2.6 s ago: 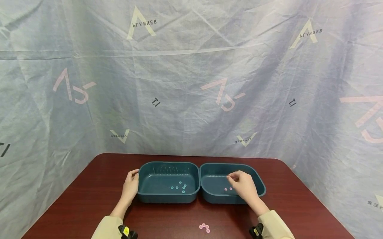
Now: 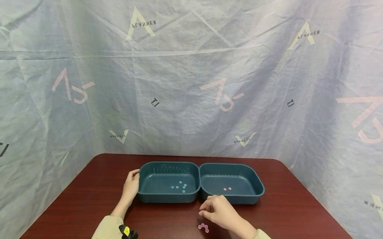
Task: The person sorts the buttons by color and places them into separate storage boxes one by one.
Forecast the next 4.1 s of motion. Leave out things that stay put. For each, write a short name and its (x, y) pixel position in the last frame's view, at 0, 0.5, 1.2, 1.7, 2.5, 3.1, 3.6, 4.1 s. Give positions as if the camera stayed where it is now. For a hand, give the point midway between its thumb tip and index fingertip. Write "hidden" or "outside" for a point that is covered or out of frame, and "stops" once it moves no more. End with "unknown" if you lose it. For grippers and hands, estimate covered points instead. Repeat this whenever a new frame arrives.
small pink button: (200, 227) (200, 227) (200, 227) (199, 227) (198, 223) (199, 211) (206, 193) (214, 183)
right hand: (200, 213) (199, 220) (198, 226) (198, 228) (199, 223) (199, 210) (206, 193) (214, 184)

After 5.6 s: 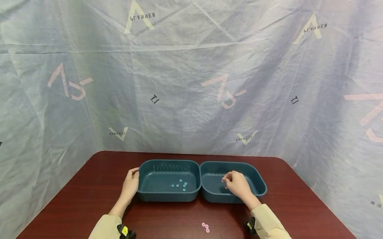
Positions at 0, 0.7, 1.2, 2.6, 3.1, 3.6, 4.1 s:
right hand: (225, 181) (225, 180) (224, 180) (217, 184) (211, 190) (205, 198) (201, 207)

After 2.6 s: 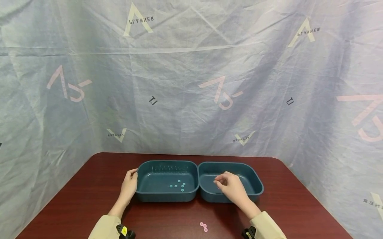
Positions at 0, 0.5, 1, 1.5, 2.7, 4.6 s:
small pink button: (202, 224) (202, 224) (202, 224) (202, 224) (201, 225) (195, 219)
right hand: (215, 183) (208, 189) (203, 197) (199, 207) (199, 225) (196, 219)

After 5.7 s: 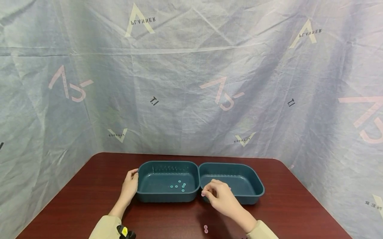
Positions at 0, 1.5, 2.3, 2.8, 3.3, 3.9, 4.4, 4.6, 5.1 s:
small pink button: (203, 195) (221, 179) (230, 179) (233, 181) (236, 181) (238, 180) (236, 188) stops
right hand: (203, 195) (221, 179) (230, 179) (234, 180) stops

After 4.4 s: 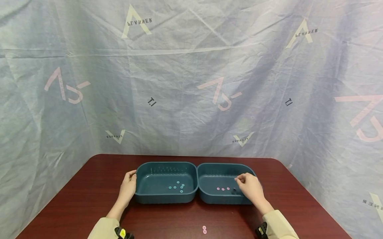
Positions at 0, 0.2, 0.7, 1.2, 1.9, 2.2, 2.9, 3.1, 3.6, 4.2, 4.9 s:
right hand: (236, 181) (236, 181) (235, 180) (227, 184) (214, 195) (210, 203) (205, 215) (204, 218) (204, 222) (204, 228) (205, 227)

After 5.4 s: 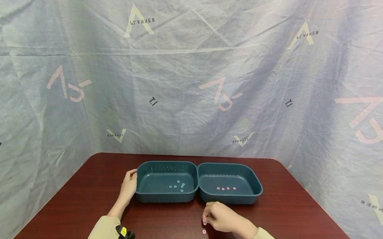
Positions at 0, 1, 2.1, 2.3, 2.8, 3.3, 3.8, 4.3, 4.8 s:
small pink button: (205, 223) (204, 200) (211, 183) (212, 182) (213, 181) (214, 181) (215, 180) (216, 179) (214, 187)
right hand: (205, 223) (205, 200) (212, 182) (213, 181) (215, 181) stops

